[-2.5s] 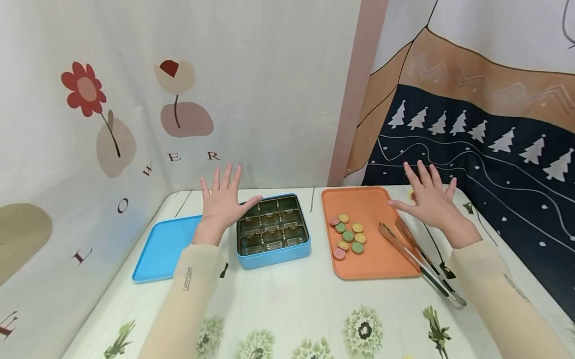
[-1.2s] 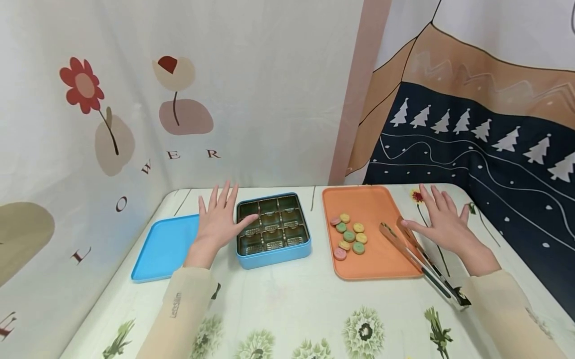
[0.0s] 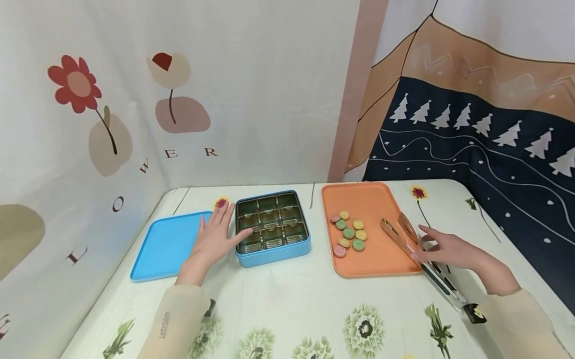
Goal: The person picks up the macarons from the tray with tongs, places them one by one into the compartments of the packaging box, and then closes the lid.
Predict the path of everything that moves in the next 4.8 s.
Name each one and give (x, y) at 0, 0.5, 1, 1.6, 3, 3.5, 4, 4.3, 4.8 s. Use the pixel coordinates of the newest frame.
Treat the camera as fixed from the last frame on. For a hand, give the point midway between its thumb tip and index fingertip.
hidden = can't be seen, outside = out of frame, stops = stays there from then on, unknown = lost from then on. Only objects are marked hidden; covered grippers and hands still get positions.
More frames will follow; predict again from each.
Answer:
metal tongs: (424, 258) (425, 258) (424, 258) (419, 241) (395, 252) (394, 251) (393, 253) (393, 252) (390, 248)
right hand: (409, 240) (410, 250) (410, 255) (416, 245) (396, 258) (395, 259) (396, 259) (396, 259) (393, 254)

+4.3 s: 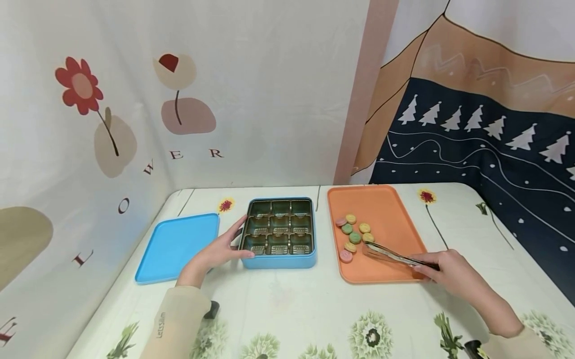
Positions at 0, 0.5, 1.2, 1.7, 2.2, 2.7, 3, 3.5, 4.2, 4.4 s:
metal tongs: (401, 257) (398, 254) (389, 248) (382, 245) (366, 241) (350, 239) (343, 241) (336, 243) stops
green macaron: (367, 247) (365, 243) (356, 238) (348, 236) (334, 232) (319, 232) (313, 234) (306, 237) (302, 240) (302, 241)
right hand: (404, 265) (401, 259) (394, 254) (386, 251) (369, 246) (353, 246) (347, 246) (339, 247) (336, 249) (334, 248)

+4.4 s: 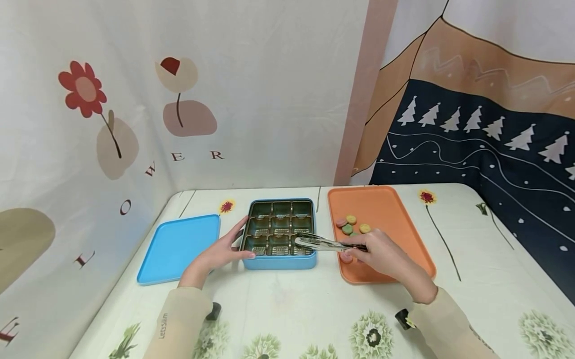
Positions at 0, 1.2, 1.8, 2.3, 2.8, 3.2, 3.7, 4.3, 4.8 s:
metal tongs: (332, 244) (352, 234) (370, 240) (383, 247) (391, 251) (394, 255) stops
right hand: (335, 249) (357, 245) (376, 249) (394, 258) (401, 261) (403, 265) stops

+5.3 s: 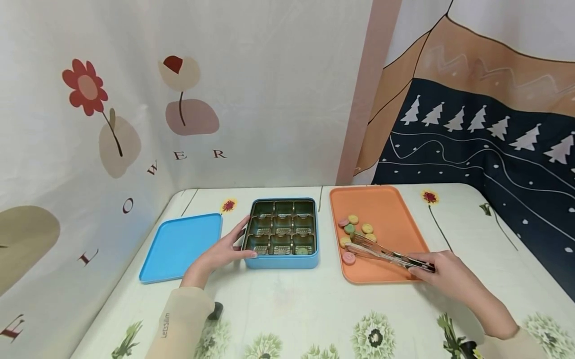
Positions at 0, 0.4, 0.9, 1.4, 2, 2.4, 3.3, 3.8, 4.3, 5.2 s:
metal tongs: (391, 254) (384, 252) (384, 251) (378, 243) (347, 237) (330, 240) (316, 248) (316, 247) (332, 248) (390, 248)
yellow macaron: (346, 241) (347, 240) (348, 238) (341, 228) (311, 225) (295, 230) (283, 241) (284, 249) stops
right hand: (399, 264) (392, 260) (393, 259) (386, 252) (356, 245) (340, 248) (326, 255) (328, 255) (343, 256) (401, 255)

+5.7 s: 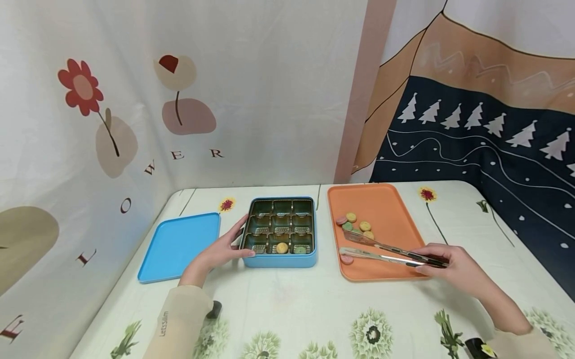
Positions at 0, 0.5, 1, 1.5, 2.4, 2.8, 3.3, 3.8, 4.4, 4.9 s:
metal tongs: (395, 254) (397, 260) (396, 263) (396, 263) (395, 253) (392, 244) (384, 235) (365, 232) (335, 230) (313, 233)
pink macaron: (346, 259) (346, 259) (346, 259) (349, 253) (349, 240) (346, 232) (339, 221) (322, 219) (295, 219) (275, 225)
right hand: (407, 261) (409, 268) (409, 270) (409, 268) (406, 259) (404, 253) (396, 244) (376, 240) (346, 237) (325, 239)

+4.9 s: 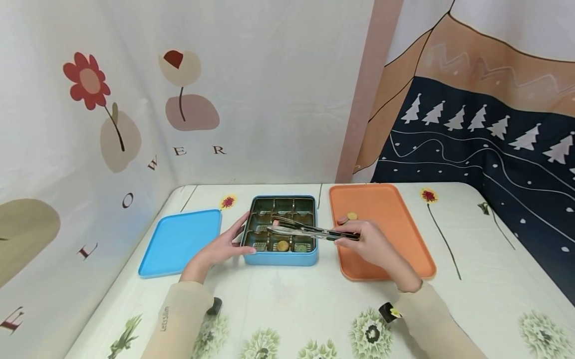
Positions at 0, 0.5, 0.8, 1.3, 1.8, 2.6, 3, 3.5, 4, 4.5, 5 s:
metal tongs: (314, 231) (301, 236) (299, 236) (296, 237) (298, 234) (311, 228) (320, 224) (329, 221) (341, 219) (355, 219) (369, 221)
pink macaron: (276, 223) (264, 229) (263, 231) (260, 233) (260, 247) stops
right hand: (326, 238) (312, 241) (310, 242) (307, 241) (309, 240) (321, 236) (330, 234) (337, 229) (349, 229) (362, 229) (377, 230)

